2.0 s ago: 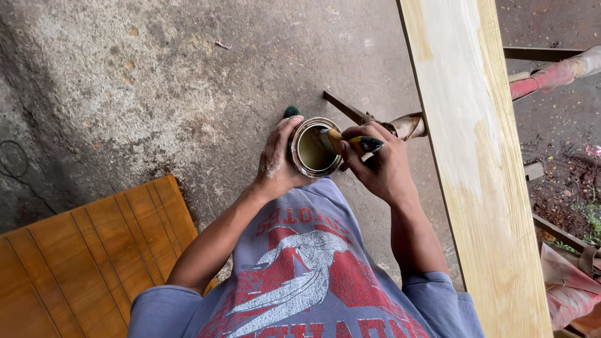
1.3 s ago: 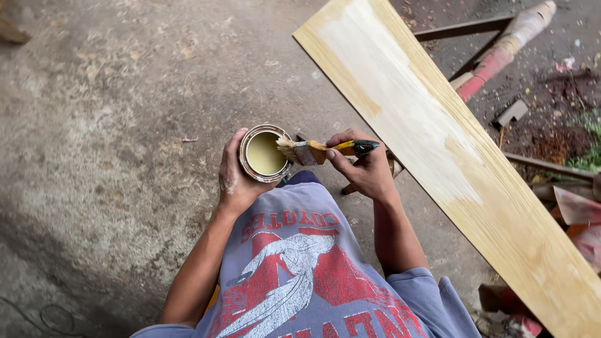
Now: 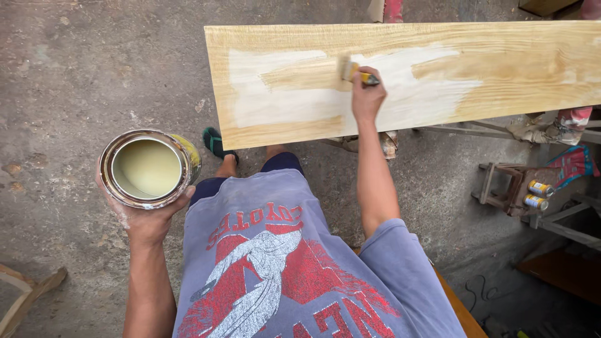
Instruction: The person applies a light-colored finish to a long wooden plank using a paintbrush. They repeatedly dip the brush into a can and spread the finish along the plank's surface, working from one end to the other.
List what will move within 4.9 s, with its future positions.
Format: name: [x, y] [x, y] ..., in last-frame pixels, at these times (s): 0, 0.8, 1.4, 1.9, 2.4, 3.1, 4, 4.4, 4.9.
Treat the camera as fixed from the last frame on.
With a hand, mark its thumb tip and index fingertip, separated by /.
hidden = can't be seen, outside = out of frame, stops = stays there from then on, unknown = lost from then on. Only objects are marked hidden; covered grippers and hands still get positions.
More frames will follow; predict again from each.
open metal can with yellow label: [150, 168] [146, 152] [127, 126] [151, 132] [144, 130] [136, 127] [140, 106] [166, 103] [162, 99]
paintbrush with yellow and black handle: [357, 73] [270, 74] [373, 58] [226, 112] [164, 134] [167, 132] [396, 100] [350, 70] [343, 51]
left hand: [193, 191]/[114, 162] [188, 177]/[109, 134] [172, 156]/[88, 105] [179, 157]/[104, 103] [173, 156]/[97, 103] [167, 149]/[87, 98] [185, 145]/[89, 88] [209, 139]/[131, 87] [206, 133]/[160, 92]
right hand: [357, 71]/[359, 70] [271, 72]/[274, 69] [374, 52]/[376, 52] [221, 111]/[227, 102] [159, 138]/[160, 128] [166, 135]/[168, 126] [395, 99]/[399, 98] [350, 77]/[353, 71] [348, 57]/[351, 51]

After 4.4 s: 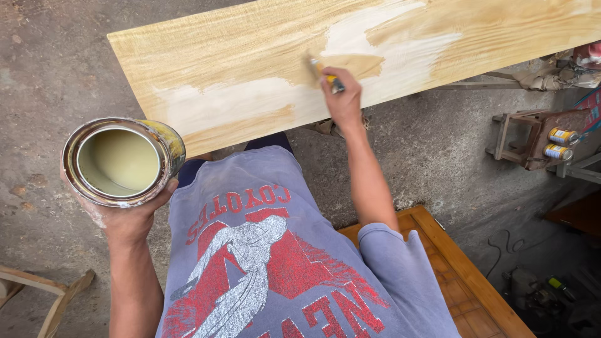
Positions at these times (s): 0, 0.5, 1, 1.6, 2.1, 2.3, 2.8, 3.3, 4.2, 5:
open metal can with yellow label: [124, 161] [118, 158] [121, 161] [131, 143] [111, 149] [85, 145] [84, 155] [61, 175] [67, 168] [6, 160]
paintbrush with yellow and black handle: [323, 73] [310, 57] [358, 42] [332, 46] [216, 76] [235, 78] [263, 119] [56, 191] [88, 183] [293, 96]
left hand: [176, 182]/[89, 155] [171, 177]/[115, 152] [175, 176]/[116, 152] [180, 159]/[113, 136] [164, 168]/[60, 133] [141, 175]/[40, 131] [122, 182]/[25, 132] [92, 195]/[1, 151] [98, 186]/[4, 143] [72, 186]/outside
right hand: [324, 81]/[326, 74] [317, 62]/[319, 55] [360, 45]/[362, 42] [329, 46]/[331, 38] [215, 74]/[214, 67] [235, 82]/[236, 76] [262, 123]/[272, 115] [50, 194]/[57, 180] [85, 184]/[88, 174] [292, 96]/[295, 91]

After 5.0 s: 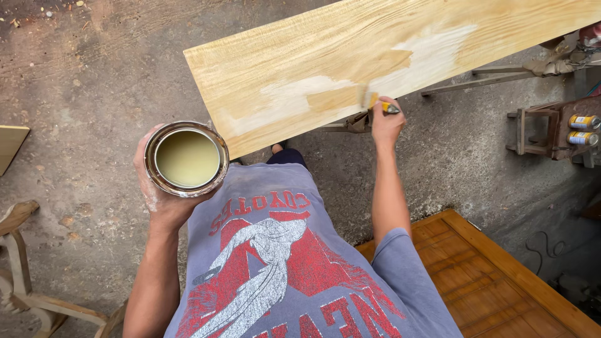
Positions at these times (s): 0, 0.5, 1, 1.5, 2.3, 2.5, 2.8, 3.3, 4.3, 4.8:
open metal can with yellow label: [187, 159] [187, 150] [198, 155] [202, 150] [192, 148] [193, 147] [197, 146] [211, 144] [226, 141] [224, 148]
paintbrush with yellow and black handle: [378, 102] [367, 92] [335, 85] [320, 122] [351, 128] [413, 114] [357, 132] [352, 118] [367, 117] [361, 104]
left hand: [226, 183]/[153, 137] [230, 177]/[150, 135] [239, 178]/[165, 137] [243, 174]/[169, 134] [231, 172]/[171, 138] [231, 176]/[198, 144] [236, 173]/[206, 142] [248, 172]/[221, 141] [262, 169]/[233, 137] [261, 171]/[196, 137]
right hand: [378, 102]/[379, 98] [365, 96]/[367, 92] [335, 88]/[337, 82] [322, 123]/[323, 117] [349, 132]/[352, 126] [411, 113]/[414, 111] [358, 137]/[360, 131] [356, 123]/[357, 118] [368, 121]/[369, 113] [357, 109]/[359, 104]

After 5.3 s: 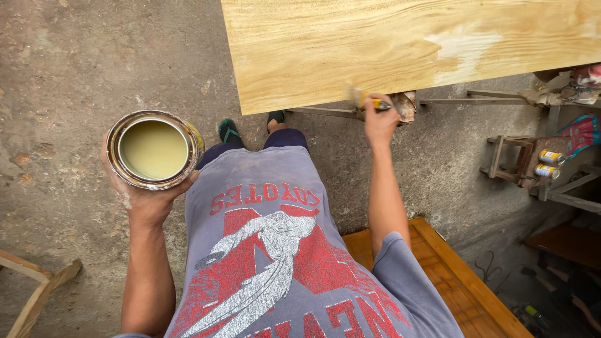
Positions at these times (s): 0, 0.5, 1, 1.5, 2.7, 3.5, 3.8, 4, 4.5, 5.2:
open metal can with yellow label: [155, 149] [122, 152] [107, 152] [126, 148] [309, 186] [443, 231] [442, 233] [440, 227] [403, 191] [297, 142]
paintbrush with yellow and black handle: [368, 100] [273, 77] outside [250, 109] [431, 220] [495, 263] [489, 254] [487, 243] [485, 197] [370, 73]
left hand: [198, 173]/[119, 138] [171, 170]/[100, 142] [159, 166]/[95, 141] [172, 171]/[82, 131] [319, 217]/[300, 156] [421, 249]/[453, 203] [421, 248]/[456, 204] [420, 243]/[448, 195] [403, 210]/[389, 159] [331, 161]/[269, 125]
right hand: [369, 100]/[371, 97] [274, 78]/[275, 72] [295, 1]/outside [256, 124]/[249, 114] [440, 222]/[440, 217] [494, 259]/[499, 255] [486, 250]/[494, 245] [482, 240]/[492, 236] [491, 190]/[492, 185] [374, 70]/[375, 67]

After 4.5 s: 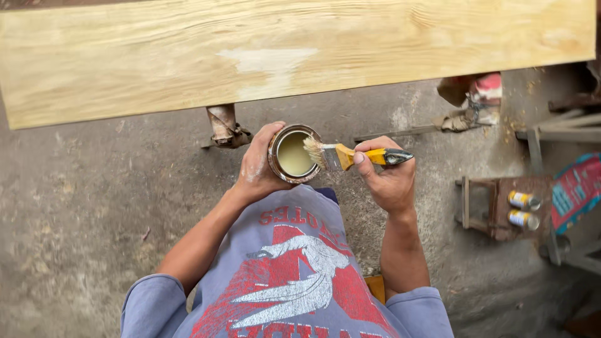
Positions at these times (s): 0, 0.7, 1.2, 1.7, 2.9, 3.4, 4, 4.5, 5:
open metal can with yellow label: [296, 154] [199, 101] [190, 55] [192, 60] [213, 53] [217, 58] [210, 62] [214, 78] [232, 66]
paintbrush with yellow and black handle: [355, 157] [294, 56] [320, 40] [374, 7] [313, 67] [283, 68] [340, 52] [260, 51] [403, 69]
left hand: [299, 175]/[279, 120] [232, 123]/[170, 81] [226, 85]/[158, 38] [230, 83]/[161, 48] [248, 82]/[191, 43] [251, 87]/[193, 43] [243, 92]/[190, 54] [241, 107]/[199, 63] [252, 98]/[227, 55]
right hand: [358, 150]/[361, 146] [297, 53]/[300, 52] [318, 47]/[320, 42] [372, 6]/[373, 4] [312, 76]/[314, 68] [286, 74]/[288, 68] [352, 53]/[355, 49] [258, 54]/[254, 46] [405, 68]/[409, 67]

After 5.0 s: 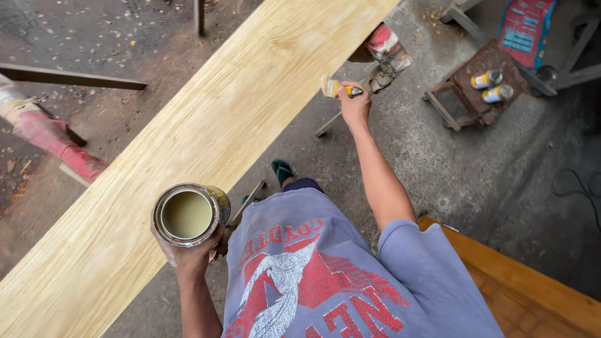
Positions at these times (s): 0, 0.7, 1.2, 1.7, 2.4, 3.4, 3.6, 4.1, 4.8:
open metal can with yellow label: [191, 213] [201, 191] [280, 142] [304, 134] [320, 116] [315, 128] [311, 130] [363, 101] [360, 127]
paintbrush with yellow and black handle: [341, 89] [385, 86] [428, 29] [445, 29] [420, 22] [380, 73] [418, 46] [465, 58] [376, 110]
left hand: [223, 226]/[182, 207] [225, 216]/[194, 184] [298, 170]/[272, 131] [321, 162]/[303, 130] [338, 142]/[310, 108] [337, 152]/[303, 118] [334, 152]/[299, 120] [377, 124]/[347, 85] [367, 143]/[340, 107]
right hand: [342, 88]/[345, 84] [394, 94]/[391, 90] [440, 35]/[436, 33] [452, 41]/[447, 38] [432, 33]/[426, 33] [396, 73]/[393, 72] [419, 58]/[418, 57] [486, 60]/[482, 55] [370, 108]/[374, 100]

